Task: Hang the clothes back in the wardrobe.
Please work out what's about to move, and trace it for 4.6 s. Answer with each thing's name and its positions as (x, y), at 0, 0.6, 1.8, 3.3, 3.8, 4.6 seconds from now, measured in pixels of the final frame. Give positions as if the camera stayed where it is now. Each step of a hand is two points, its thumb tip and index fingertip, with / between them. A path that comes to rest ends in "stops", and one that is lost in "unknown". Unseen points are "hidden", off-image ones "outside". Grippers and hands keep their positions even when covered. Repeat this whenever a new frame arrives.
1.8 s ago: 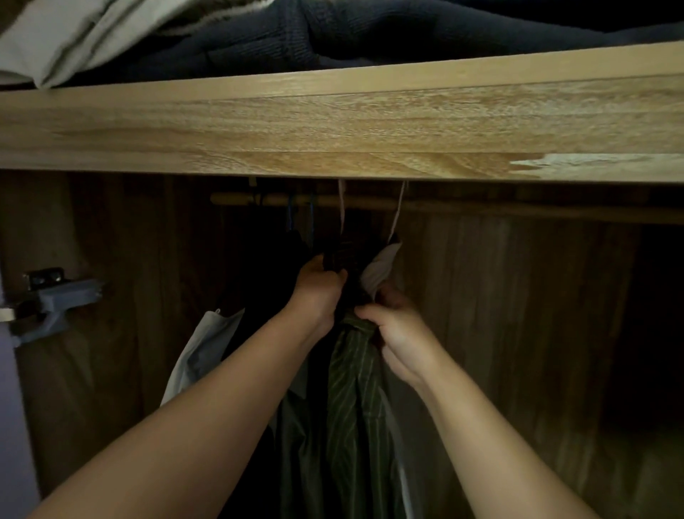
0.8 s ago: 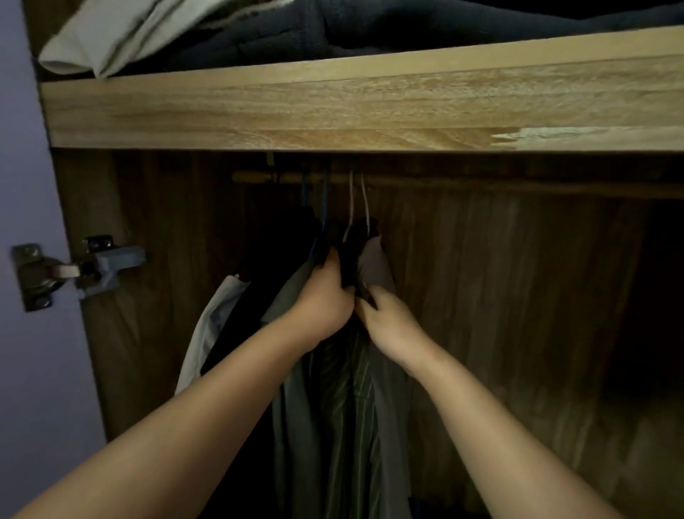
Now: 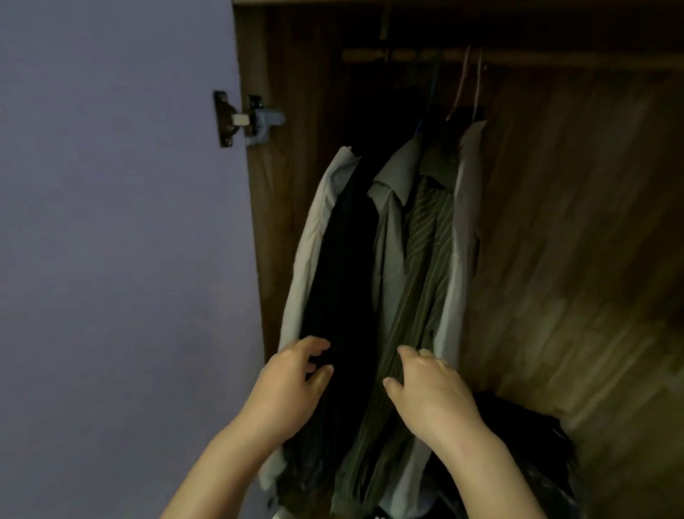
left hand: (332, 358)/(333, 333) outside unknown
right hand: (382, 364)/(395, 332) outside unknown

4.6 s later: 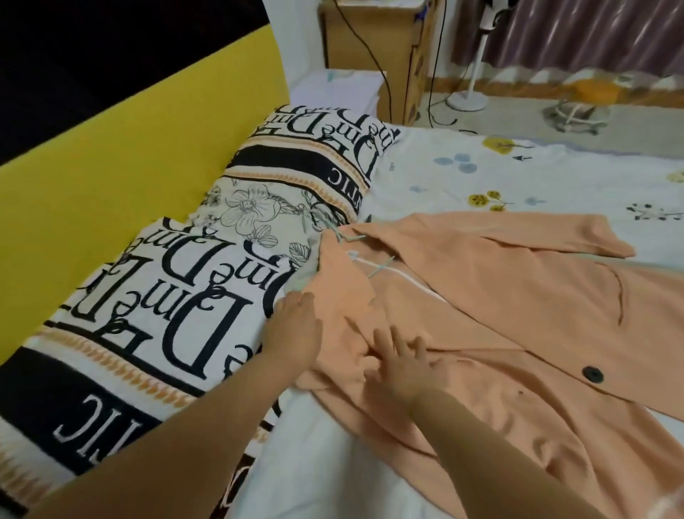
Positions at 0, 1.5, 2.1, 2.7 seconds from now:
peach blazer: (481, 337) outside hidden hidden

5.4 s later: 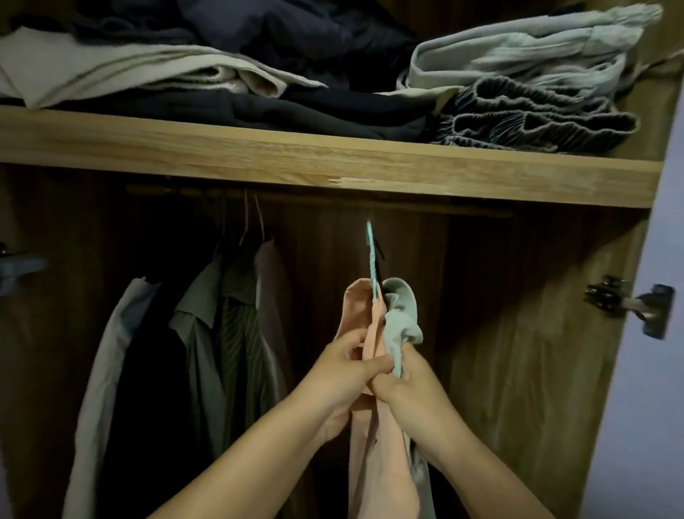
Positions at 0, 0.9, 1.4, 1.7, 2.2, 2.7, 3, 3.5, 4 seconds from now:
peach blazer: (376, 449) (308, 343) (297, 347) (307, 355) (292, 409) (269, 480) (269, 480) hidden hidden
pale mint shirt: (404, 337) (355, 326) (339, 332) (344, 347) (325, 349) (308, 420) (308, 420) hidden hidden
left hand: (397, 356)/(400, 334) (307, 263)/(311, 264) (292, 262)/(287, 261) (306, 275)/(307, 264) (285, 375)/(286, 349) outside unknown
right hand: (367, 374)/(368, 351) (342, 268)/(337, 249) (314, 280)/(307, 270) (315, 280)/(306, 281) (304, 385)/(308, 361) outside outside unknown

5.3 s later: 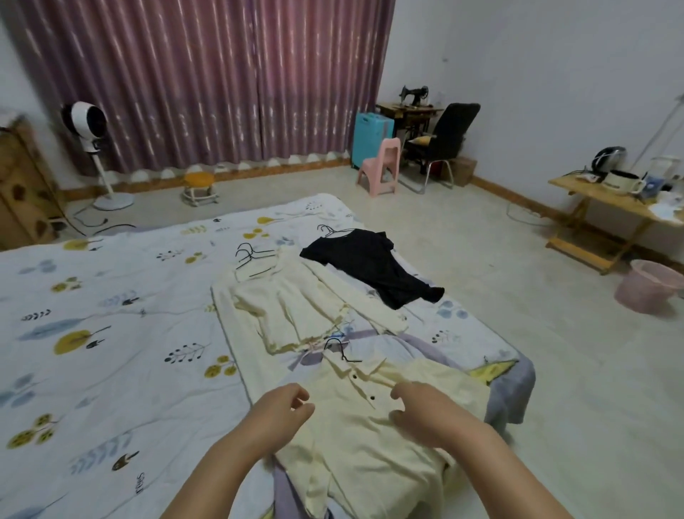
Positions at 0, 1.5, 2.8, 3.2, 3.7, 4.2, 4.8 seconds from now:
cream collared cardigan: (289, 305) (275, 310) (275, 305) (273, 275) (263, 225) (309, 169) (491, 277)
cream frilled top: hidden hidden hidden hidden (236, 160) (272, 53) (495, 123)
left hand: (314, 397)/(310, 390) (240, 286)/(232, 284) (240, 263)/(233, 267) (230, 237)/(229, 242) (203, 183)/(199, 186) (221, 97)/(214, 96) (448, 139)/(410, 145)
right hand: (389, 405)/(390, 392) (278, 296)/(282, 289) (282, 301)/(284, 291) (299, 268)/(295, 265) (315, 168)/(330, 140) (404, 37)/(417, 67) (634, 108)/(637, 136)

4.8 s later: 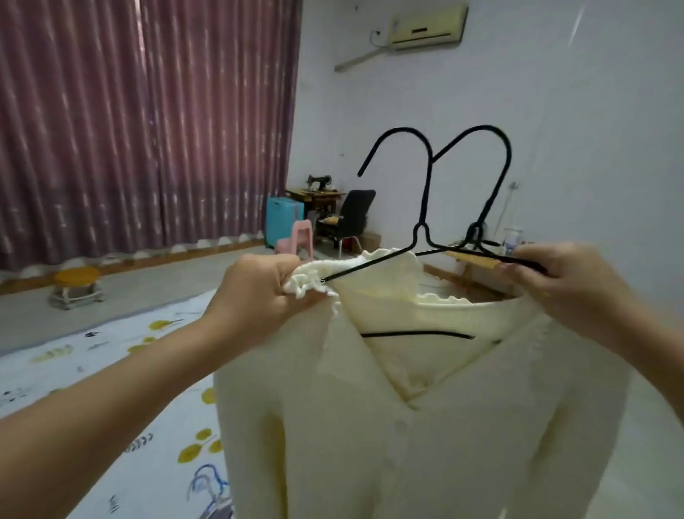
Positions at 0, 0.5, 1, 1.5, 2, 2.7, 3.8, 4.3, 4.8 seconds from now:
cream collared cardigan: (406, 433) outside outside hidden hidden hidden hidden hidden hidden
cream frilled top: (379, 273) (577, 391) outside hidden hidden hidden hidden hidden hidden
left hand: (335, 292)/(298, 296) (540, 402)/(561, 330) unknown
right hand: (495, 266)/(502, 280) outside unknown

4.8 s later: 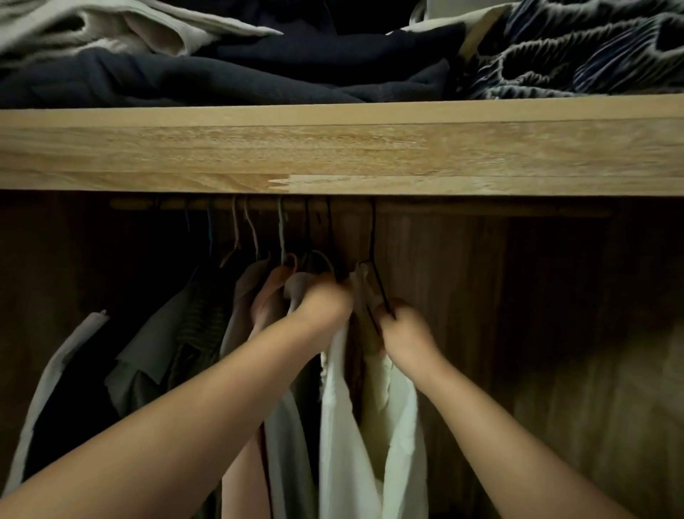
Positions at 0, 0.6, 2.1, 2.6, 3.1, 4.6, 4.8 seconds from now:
cream collared cardigan: (398, 433) outside hidden hidden hidden hidden hidden
cream frilled top: (342, 433) outside hidden hidden hidden hidden hidden
left hand: (349, 281)/(343, 285) (326, 431)/(317, 377) unknown
right hand: (378, 310)/(369, 325) (379, 445)/(378, 375) unknown

